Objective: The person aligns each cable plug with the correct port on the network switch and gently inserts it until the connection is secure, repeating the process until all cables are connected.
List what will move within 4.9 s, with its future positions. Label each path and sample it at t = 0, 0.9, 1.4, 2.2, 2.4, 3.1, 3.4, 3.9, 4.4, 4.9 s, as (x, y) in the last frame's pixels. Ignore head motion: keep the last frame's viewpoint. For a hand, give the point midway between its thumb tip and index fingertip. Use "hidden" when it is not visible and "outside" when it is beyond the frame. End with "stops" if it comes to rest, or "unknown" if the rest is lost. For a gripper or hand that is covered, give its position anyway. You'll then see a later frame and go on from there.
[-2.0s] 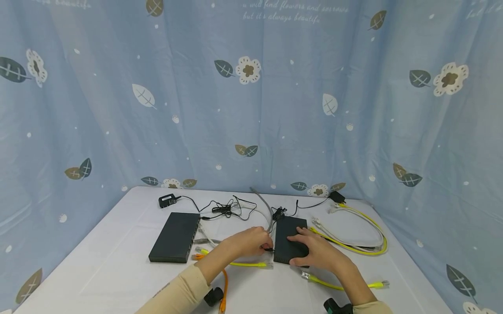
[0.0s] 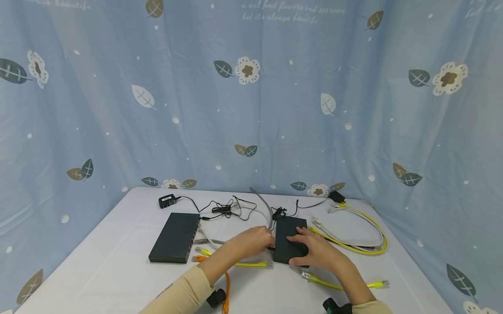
left hand: (267, 250) (272, 252) (280, 259) (303, 252) (304, 255) (302, 254) (297, 255) (294, 252) stops
right hand: (287, 253) (283, 250) (292, 236) (310, 233) (310, 234) (313, 237) (315, 240) (314, 268) (316, 280) (315, 282)

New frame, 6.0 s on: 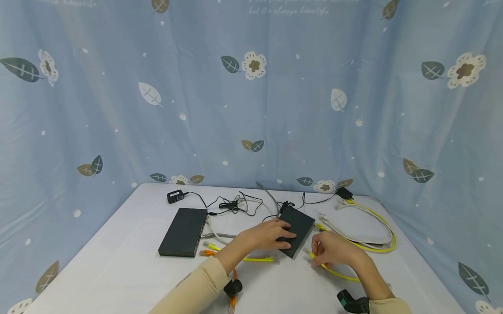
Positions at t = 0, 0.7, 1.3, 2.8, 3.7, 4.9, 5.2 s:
short yellow ethernet cable: (345, 277) (344, 277) (342, 276) (358, 268) (361, 272) (363, 275) (364, 276)

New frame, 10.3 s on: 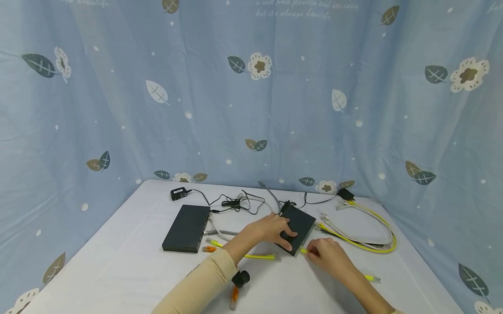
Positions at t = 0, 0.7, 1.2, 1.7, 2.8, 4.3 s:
short yellow ethernet cable: (368, 277) (335, 269) stops
right hand: (307, 257) (314, 246) (336, 229) (335, 235) stops

